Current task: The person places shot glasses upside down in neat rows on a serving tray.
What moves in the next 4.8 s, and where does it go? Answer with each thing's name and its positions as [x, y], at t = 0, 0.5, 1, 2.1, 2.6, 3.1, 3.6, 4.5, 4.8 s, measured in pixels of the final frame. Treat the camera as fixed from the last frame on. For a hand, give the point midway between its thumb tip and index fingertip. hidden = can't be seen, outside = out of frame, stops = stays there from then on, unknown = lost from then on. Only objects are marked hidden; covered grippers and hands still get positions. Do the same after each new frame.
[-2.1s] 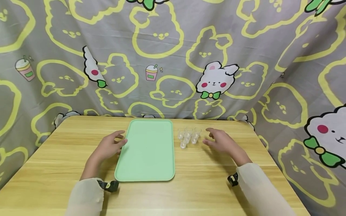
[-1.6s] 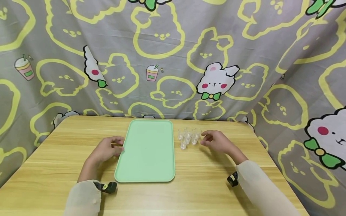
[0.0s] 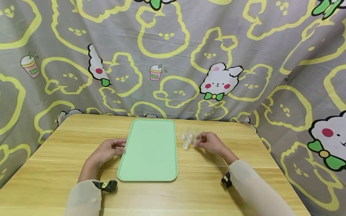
clear shot glass: [197, 140] [198, 141] [194, 129] [174, 126] [171, 125] [169, 127] [167, 131] [164, 136] [165, 136]
right hand: [196, 143] [198, 141] [193, 132] [173, 128] [169, 128] [167, 130] [165, 132] [162, 136] [163, 136]

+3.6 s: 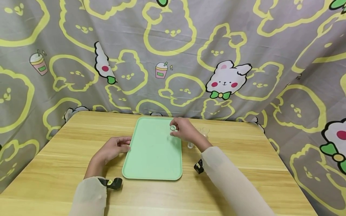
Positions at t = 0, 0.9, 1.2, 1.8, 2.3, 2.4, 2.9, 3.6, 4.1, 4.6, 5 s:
right hand: [170, 131] [167, 135] [167, 135] [169, 131] [177, 123] [180, 121] [196, 121] [211, 125] [210, 132] [205, 135] [205, 136]

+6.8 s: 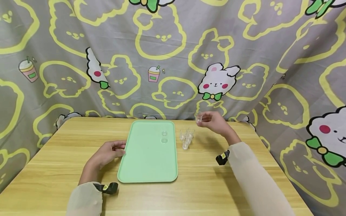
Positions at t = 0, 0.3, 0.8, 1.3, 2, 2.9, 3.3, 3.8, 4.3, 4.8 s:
clear shot glass: [198, 119] [189, 116] [175, 118] [163, 120] [156, 126] [155, 135] stops
right hand: [198, 121] [190, 120] [176, 120] [164, 122] [155, 127] [153, 133] [152, 135] [152, 133] [164, 125] [182, 124]

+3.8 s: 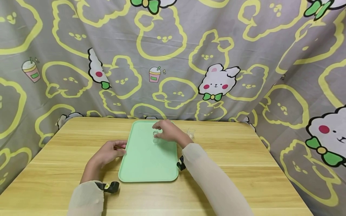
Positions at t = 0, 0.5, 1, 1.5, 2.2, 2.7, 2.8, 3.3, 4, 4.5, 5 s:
clear shot glass: [191, 134] [191, 134] [191, 134] [191, 134] [191, 134] [191, 133] [191, 133] [191, 133] [198, 125] [192, 117] [180, 113]
right hand: [153, 133] [165, 125] [183, 124] [194, 126] [196, 135] [192, 136] [191, 136] [191, 134] [198, 126] [193, 120] [180, 116]

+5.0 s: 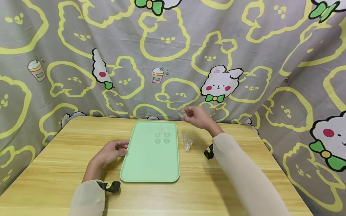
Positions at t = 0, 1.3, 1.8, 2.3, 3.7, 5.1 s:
clear shot glass: [183, 114] [157, 118] [152, 124] [149, 127] [148, 137] [148, 137]
right hand: [182, 116] [156, 121] [150, 126] [147, 128] [145, 136] [152, 124]

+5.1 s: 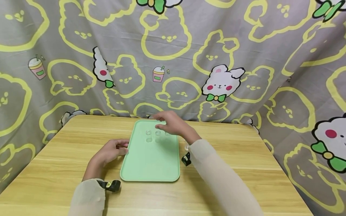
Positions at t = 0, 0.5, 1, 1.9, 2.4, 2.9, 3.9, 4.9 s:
clear shot glass: [191, 139] [191, 139] [191, 139] [191, 139] [191, 139] [191, 139] [201, 131] [187, 128]
right hand: [153, 124] [172, 120] [189, 127] [194, 142] [191, 144] [192, 144] [201, 136] [189, 131]

